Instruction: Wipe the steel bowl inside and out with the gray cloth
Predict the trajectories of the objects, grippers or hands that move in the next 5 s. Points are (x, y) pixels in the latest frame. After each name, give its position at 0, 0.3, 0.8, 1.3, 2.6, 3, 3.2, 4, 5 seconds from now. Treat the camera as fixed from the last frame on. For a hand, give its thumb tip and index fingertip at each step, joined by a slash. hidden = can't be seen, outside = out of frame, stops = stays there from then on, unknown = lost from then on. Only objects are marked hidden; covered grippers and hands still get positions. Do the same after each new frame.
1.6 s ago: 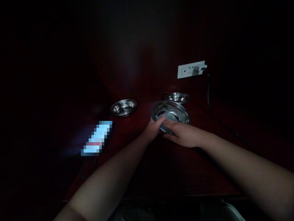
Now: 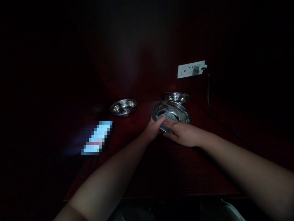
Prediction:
left hand: (165, 116)/(163, 112) (165, 115)/(162, 112) (165, 115)/(161, 111) (165, 116)/(162, 113) (166, 116)/(163, 113) (166, 116)/(161, 111) (166, 116)/(160, 111) (165, 116)/(162, 112) (164, 123)/(163, 115)
right hand: (164, 135)/(157, 129) (164, 134)/(158, 129) (164, 134)/(159, 130) (165, 135)/(158, 130) (165, 136)/(158, 127) (166, 134)/(165, 121) (166, 134)/(166, 121) (165, 139)/(159, 128) (164, 133)/(158, 128)

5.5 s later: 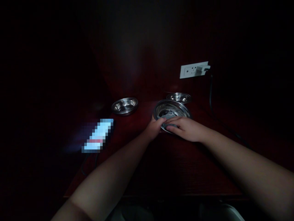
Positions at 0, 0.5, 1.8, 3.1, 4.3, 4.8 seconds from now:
right hand: (166, 129)/(163, 132) (166, 135)/(161, 128) (165, 135)/(161, 127) (165, 134)/(159, 128) (165, 134)/(158, 127) (165, 135)/(158, 126)

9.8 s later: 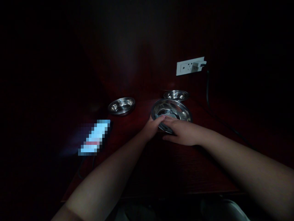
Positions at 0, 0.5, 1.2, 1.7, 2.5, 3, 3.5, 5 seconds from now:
gray cloth: (169, 118) (169, 118) (167, 124) (171, 121) (170, 122) (168, 124) stops
right hand: (164, 138)/(156, 122) (164, 137)/(157, 123) (163, 127)/(162, 129) (166, 123)/(170, 128) (165, 125)/(166, 129) (163, 127)/(160, 129) (163, 128)/(161, 129) (163, 132)/(160, 130)

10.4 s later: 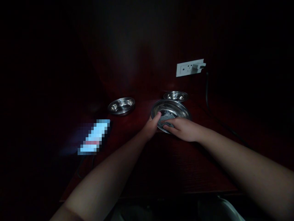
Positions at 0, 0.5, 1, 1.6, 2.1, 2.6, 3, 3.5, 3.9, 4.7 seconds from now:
gray cloth: (168, 120) (169, 118) (171, 114) (171, 122) (167, 122) (167, 123) (169, 123) (168, 123) (168, 124) (165, 126)
left hand: (160, 112)/(161, 111) (161, 112)/(163, 112) (161, 112)/(161, 112) (160, 112)/(161, 112) (162, 112)/(159, 111) (161, 111)/(160, 111) (165, 114)/(163, 112) stops
right hand: (163, 127)/(162, 130) (163, 127)/(157, 123) (166, 121)/(166, 119) (165, 124)/(168, 128) (163, 128)/(156, 125) (163, 126)/(158, 126) (164, 125)/(163, 129) (163, 126)/(161, 130) (163, 128)/(160, 130) (161, 131)/(158, 129)

